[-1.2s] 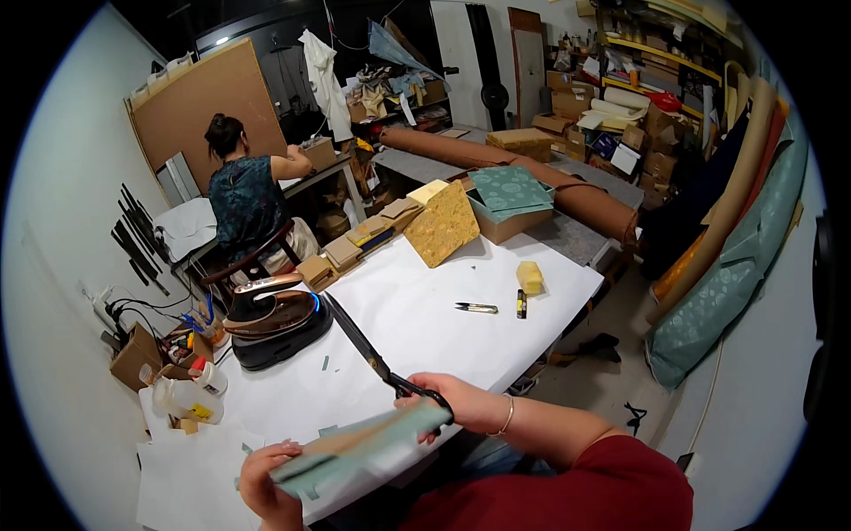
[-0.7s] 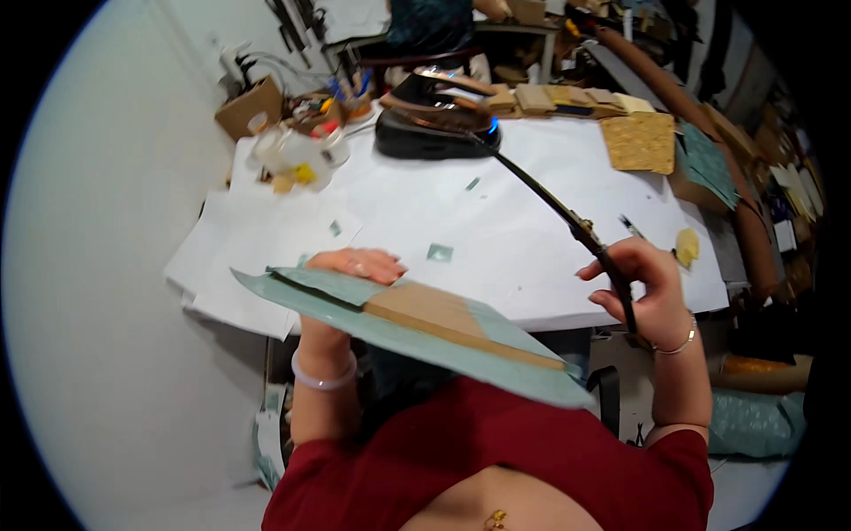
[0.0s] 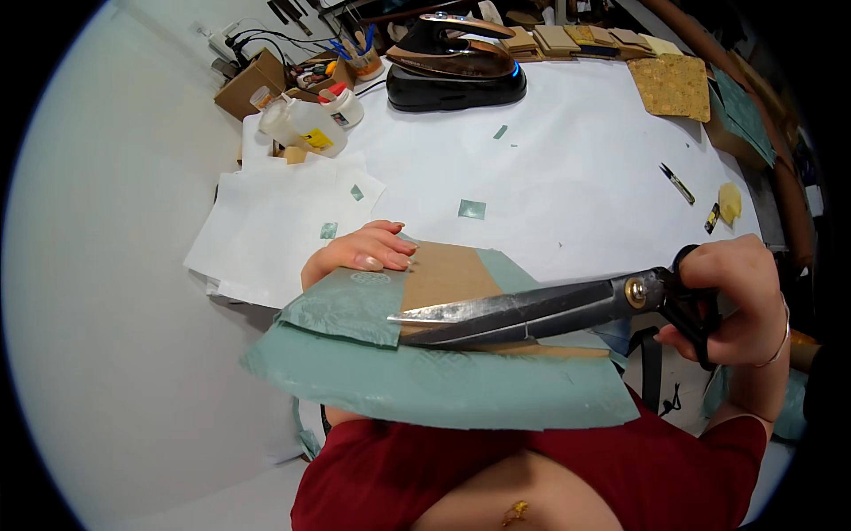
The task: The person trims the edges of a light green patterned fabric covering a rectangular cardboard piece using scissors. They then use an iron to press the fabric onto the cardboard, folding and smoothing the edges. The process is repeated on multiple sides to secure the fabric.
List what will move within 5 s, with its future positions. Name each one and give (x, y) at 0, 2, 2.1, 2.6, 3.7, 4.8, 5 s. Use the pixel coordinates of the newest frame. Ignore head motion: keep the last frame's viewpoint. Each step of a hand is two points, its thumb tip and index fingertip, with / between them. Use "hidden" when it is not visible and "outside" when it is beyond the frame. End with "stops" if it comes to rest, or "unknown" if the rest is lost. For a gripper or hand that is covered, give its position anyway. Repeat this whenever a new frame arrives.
large black tailor's scissors: (628, 293) (598, 312) (596, 311) (579, 311) (559, 307) (513, 192) (527, 146)
cardboard covered in green fabric: (445, 332) (459, 356) (458, 354) (448, 356) (440, 357) (400, 319) (416, 296)
left hand: (348, 289)/(370, 265) (369, 297)/(394, 265) (364, 295)/(392, 268) (356, 306)/(384, 279) (355, 308)/(382, 283) (319, 273)/(337, 250) (335, 266)/(343, 244)
right hand: (666, 340)/(690, 291) (641, 367)/(670, 311) (639, 370)/(670, 310) (625, 375)/(655, 312) (610, 375)/(637, 305) (560, 274)/(568, 209) (556, 228)/(560, 200)

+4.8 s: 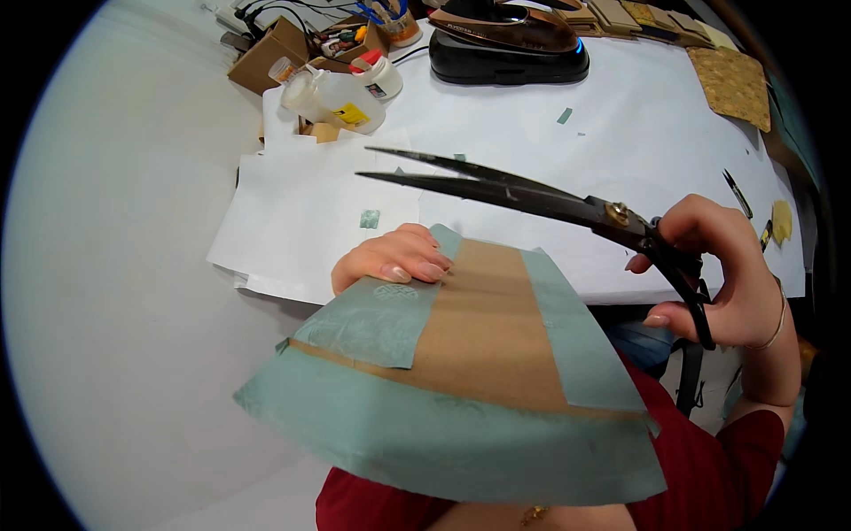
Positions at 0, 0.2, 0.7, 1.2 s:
large black tailor's scissors: (609, 216) (629, 160) (734, 166) (811, 233)
cardboard covered in green fabric: (472, 361) (492, 337) (666, 192) (764, 208)
square green fabric scrap: (460, 158) (460, 158) (445, 192) (439, 209)
notched green fabric scrap: hidden hidden (474, 268) (428, 270)
left hand: (372, 303)/(395, 276) (393, 296)/(402, 269) (588, 265)/(594, 198) (507, 236)/(487, 193)
right hand: (650, 324)/(667, 248) (657, 274)/(655, 229) (721, 222)/(716, 216) (788, 258)/(781, 242)

